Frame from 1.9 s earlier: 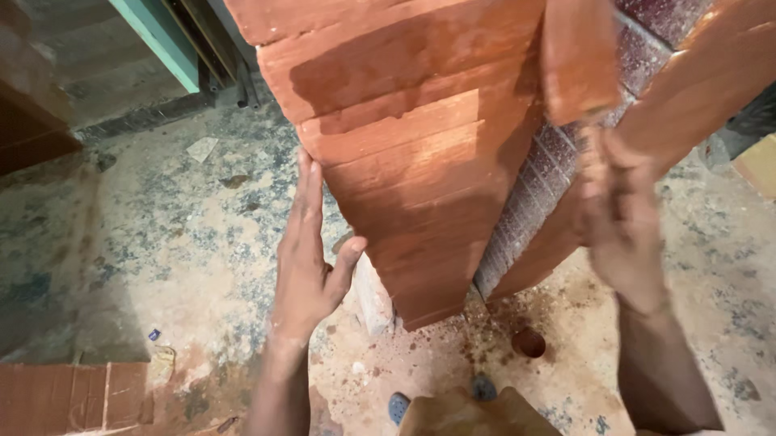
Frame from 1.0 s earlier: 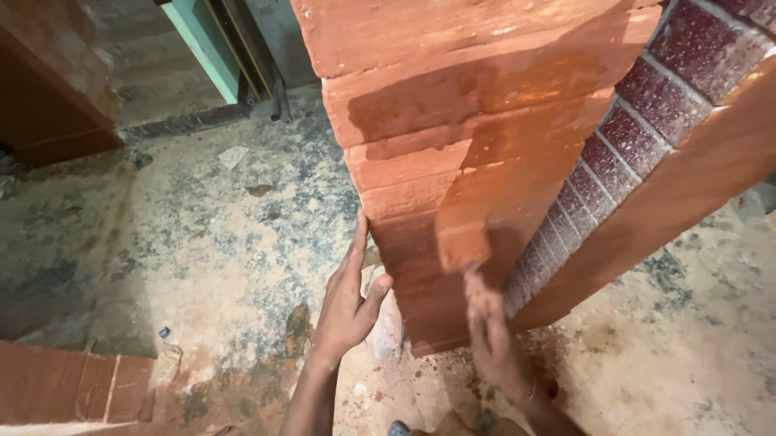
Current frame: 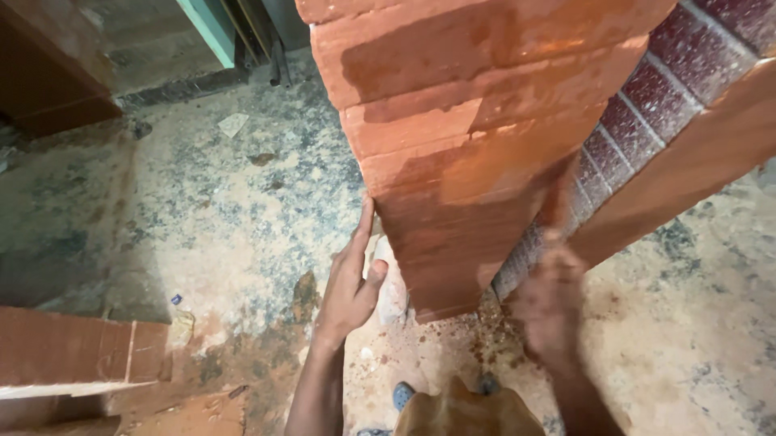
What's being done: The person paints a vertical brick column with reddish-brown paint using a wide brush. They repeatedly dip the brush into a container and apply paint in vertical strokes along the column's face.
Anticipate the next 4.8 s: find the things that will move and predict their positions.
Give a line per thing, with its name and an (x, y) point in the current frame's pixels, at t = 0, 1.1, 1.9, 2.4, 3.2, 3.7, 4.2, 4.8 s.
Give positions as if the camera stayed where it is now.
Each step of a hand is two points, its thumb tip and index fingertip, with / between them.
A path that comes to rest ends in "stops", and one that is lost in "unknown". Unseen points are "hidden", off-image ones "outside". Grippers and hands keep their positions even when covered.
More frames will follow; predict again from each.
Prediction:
wide paintbrush: (554, 220) (593, 195) (546, 212) (495, 238) (749, 174) (332, 257) outside (317, 258)
left hand: (385, 258)/(365, 201) (394, 245)/(367, 187) (343, 276)/(329, 206) (372, 265)/(361, 203) (399, 257)/(370, 190) (396, 319)/(364, 212) (383, 264)/(368, 194) (392, 281)/(377, 202)
right hand: (556, 267)/(552, 256) (615, 249)/(598, 214) (589, 275)/(566, 239) (501, 287)/(495, 268) (736, 256)/(737, 205) (387, 309)/(356, 273) outside (391, 306)/(355, 268)

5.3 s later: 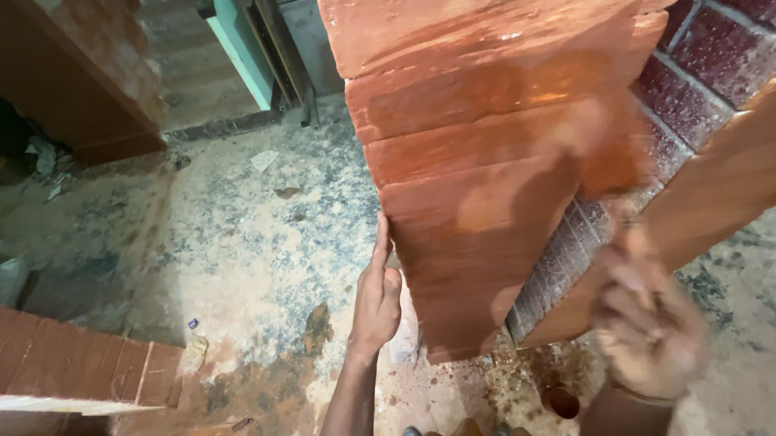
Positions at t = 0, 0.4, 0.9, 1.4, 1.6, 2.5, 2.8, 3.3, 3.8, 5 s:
wide paintbrush: (618, 188) (486, 217) (558, 211) (552, 164) (392, 220) (416, 207) (466, 142) (686, 153) (510, 325) (501, 326)
left hand: (393, 271)/(379, 218) (388, 268)/(378, 216) (382, 272)/(378, 216) (395, 271)/(383, 219) (391, 270)/(387, 219) (397, 266)/(384, 220) (393, 273)/(379, 220) (401, 272)/(381, 224) (402, 281)/(381, 232) (408, 286)/(387, 243)
right hand: (655, 278)/(622, 230) (495, 296)/(497, 244) (600, 267)/(558, 232) (549, 259)/(560, 192) (458, 281)/(433, 236) (461, 263)/(446, 218) (533, 223)/(487, 163) (640, 240)/(689, 193) (515, 353)/(518, 325) (511, 352)/(509, 332)

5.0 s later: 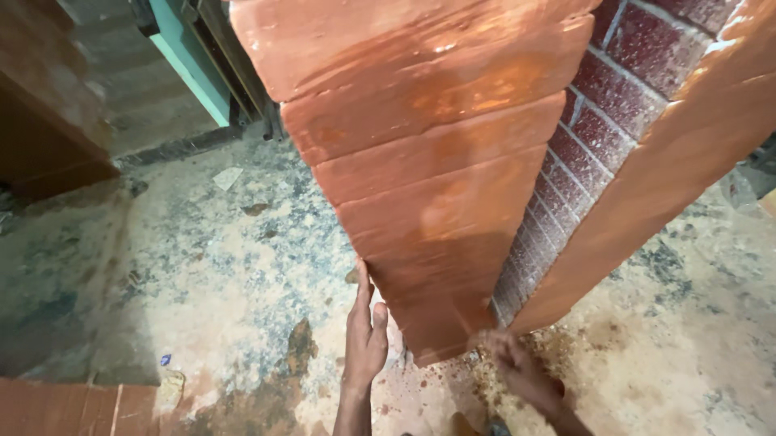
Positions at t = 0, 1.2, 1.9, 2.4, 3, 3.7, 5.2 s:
wide paintbrush: (481, 328) (416, 290) (410, 325) (537, 219) (515, 329) (441, 310) (426, 312)
left hand: (381, 303)/(358, 259) (347, 314)/(362, 270) (324, 309)/(338, 278) (362, 302)/(364, 272) (382, 299)/(361, 275) (368, 302)/(366, 279) (370, 305)/(370, 282)
right hand: (494, 354)/(490, 334) (442, 341)/(433, 314) (415, 364)/(417, 347) (539, 282)/(550, 248) (522, 355)/(520, 341) (456, 334)/(451, 323) (444, 344)/(440, 326)

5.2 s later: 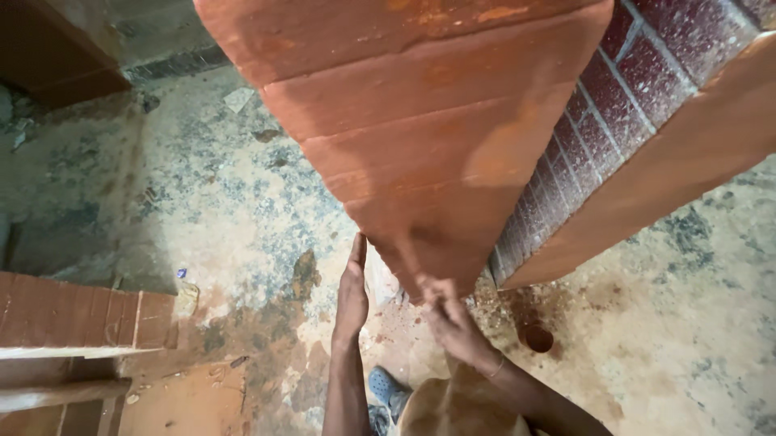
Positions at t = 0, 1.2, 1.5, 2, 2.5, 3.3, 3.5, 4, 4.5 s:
wide paintbrush: (415, 269) (460, 221) (601, 221) (371, 270) (658, 212) (404, 193) (577, 184) (427, 235) (414, 249)
left hand: (352, 261)/(358, 233) (362, 266)/(364, 232) (373, 262)/(362, 232) (373, 262)/(363, 233) (382, 258)/(356, 227) (377, 258)/(354, 227) (385, 259)/(360, 228) (373, 263)/(356, 232) (367, 262)/(357, 233)
right hand: (429, 303)/(427, 284) (489, 274)/(477, 240) (582, 265)/(591, 251) (416, 304)/(397, 282) (633, 260)/(633, 247) (455, 260)/(425, 207) (580, 267)/(583, 206) (438, 285)/(438, 272) (447, 288)/(434, 257)

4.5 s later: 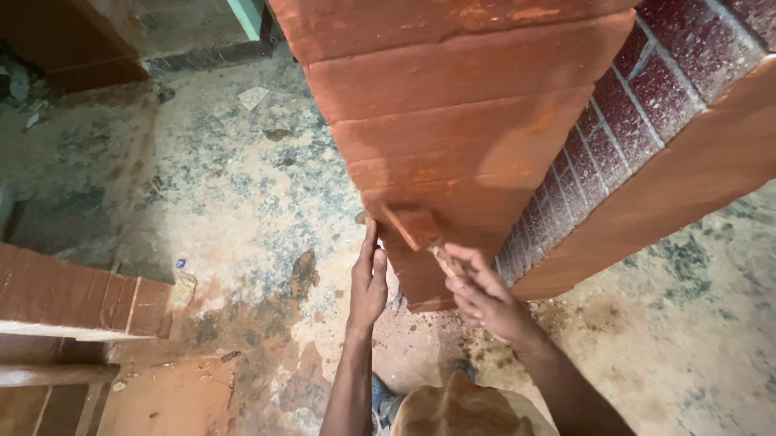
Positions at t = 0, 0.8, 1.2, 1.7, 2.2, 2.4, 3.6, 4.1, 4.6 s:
wide paintbrush: (427, 240) (456, 280) (436, 273) (456, 261) (457, 253) (461, 278) (448, 249) (422, 248) (405, 263)
left hand: (381, 249)/(372, 223) (397, 278)/(396, 262) (448, 296)/(462, 297) (455, 299)/(445, 266) (462, 287)/(454, 264) (465, 306)/(454, 286) (441, 291)/(441, 263) (422, 288)/(415, 265) (402, 303)/(396, 278)
right hand: (456, 279)/(445, 249) (462, 306)/(461, 285) (467, 300)/(464, 278) (520, 228)/(536, 176) (524, 233)/(538, 180) (530, 235)/(538, 181) (530, 238)/(545, 185) (522, 241)/(541, 190) (523, 243)/(543, 192)

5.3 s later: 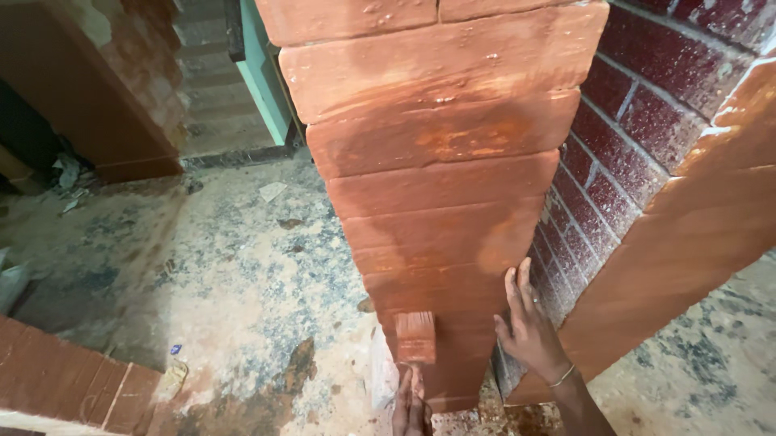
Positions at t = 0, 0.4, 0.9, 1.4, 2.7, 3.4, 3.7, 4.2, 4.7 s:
wide paintbrush: (416, 355) (420, 278) (461, 349) (482, 266) (408, 318) (353, 337) (462, 298) (365, 317) (528, 313)
left hand: (414, 378)/(409, 357) (415, 346)/(408, 301) (459, 382)/(453, 356) (466, 306)/(467, 270) (422, 369)/(409, 338) (387, 375)/(356, 350) (464, 358)/(454, 319) (392, 363)/(369, 335) (501, 374)/(505, 342)

